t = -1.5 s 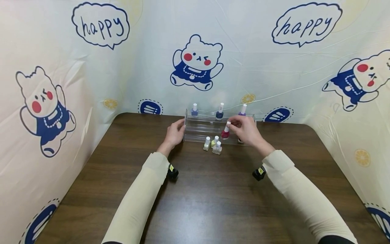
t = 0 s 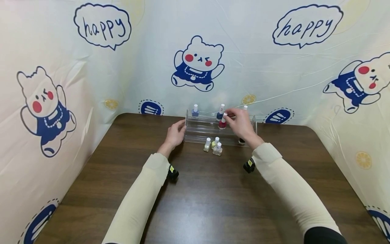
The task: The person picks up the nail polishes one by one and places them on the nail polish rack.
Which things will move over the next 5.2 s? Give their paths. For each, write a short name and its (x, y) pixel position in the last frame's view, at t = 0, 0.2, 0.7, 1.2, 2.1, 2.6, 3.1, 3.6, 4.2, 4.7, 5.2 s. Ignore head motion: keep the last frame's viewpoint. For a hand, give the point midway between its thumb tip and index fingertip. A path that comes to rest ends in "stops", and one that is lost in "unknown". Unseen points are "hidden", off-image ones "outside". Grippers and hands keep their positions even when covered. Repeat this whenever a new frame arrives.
right hand: (218, 115) (217, 114) (217, 115) (216, 116) (216, 116) (219, 115) (219, 116) (219, 120) (218, 127) (214, 134) (211, 137)

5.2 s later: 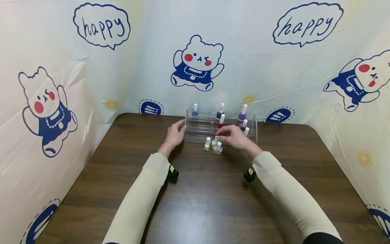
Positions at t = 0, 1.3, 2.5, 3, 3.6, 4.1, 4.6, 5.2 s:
yellow nail polish bottle: (215, 143) (221, 142) (221, 134) (220, 136) stops
right hand: (211, 137) (214, 135) (215, 128) (214, 129) (214, 131) (214, 130) (216, 128) (216, 134)

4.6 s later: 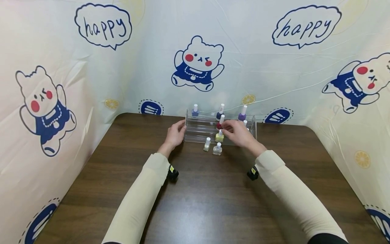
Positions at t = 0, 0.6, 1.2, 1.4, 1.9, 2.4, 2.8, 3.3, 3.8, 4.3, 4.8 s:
clear nail polish bottle: (218, 149) (218, 149) (218, 149) (217, 149) (217, 149) (217, 150) (214, 151) (214, 145) (212, 138) (210, 130) (207, 125)
right hand: (216, 129) (216, 134) (213, 143) (212, 144) (212, 145) (210, 145) (209, 145) (209, 139) (208, 132) (206, 124) (201, 118)

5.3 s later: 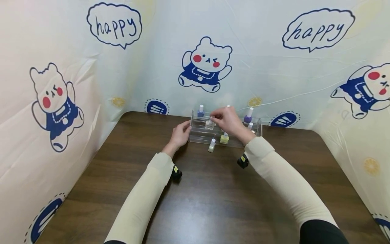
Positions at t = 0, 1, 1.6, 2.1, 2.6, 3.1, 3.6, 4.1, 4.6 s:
clear nail polish bottle: (210, 124) (204, 122) (201, 123) stops
right hand: (204, 117) (198, 116) (194, 118) (192, 118) (194, 116) (200, 121) (203, 127) (206, 136) (206, 140)

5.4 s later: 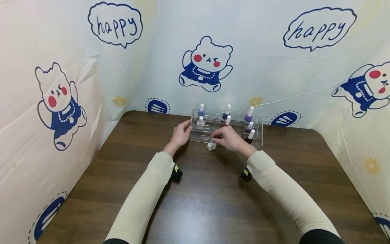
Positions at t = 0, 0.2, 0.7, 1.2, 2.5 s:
pale translucent nail polish bottle: (211, 145) (210, 146) (206, 142) (205, 135) (198, 135)
right hand: (205, 140) (205, 139) (202, 135) (200, 129) (191, 129)

